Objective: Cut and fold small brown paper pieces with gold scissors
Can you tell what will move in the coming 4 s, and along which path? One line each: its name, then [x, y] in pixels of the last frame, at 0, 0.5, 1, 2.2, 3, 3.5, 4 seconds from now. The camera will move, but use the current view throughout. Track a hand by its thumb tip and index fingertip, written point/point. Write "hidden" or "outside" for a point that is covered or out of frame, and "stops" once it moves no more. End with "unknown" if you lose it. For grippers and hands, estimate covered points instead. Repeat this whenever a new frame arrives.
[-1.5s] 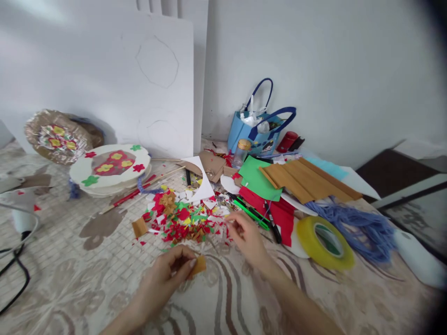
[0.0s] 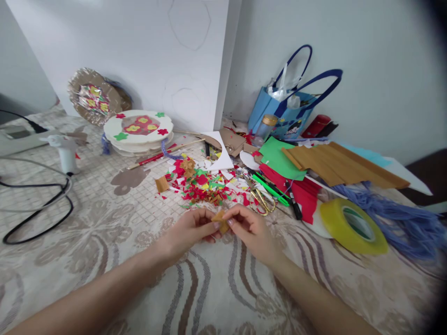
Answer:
left hand: [223, 223]/[221, 226] [221, 221]/[219, 225] [223, 226]/[220, 229] [223, 225]/[218, 227] [221, 234]/[220, 231] [225, 224]/[223, 230] [226, 232]/[221, 232]
right hand: [231, 220]/[226, 220] [232, 225]/[223, 225] [227, 232]/[223, 230] [225, 225]/[226, 226] [223, 227]/[228, 228] [225, 222]/[230, 224] [225, 222]/[229, 225]

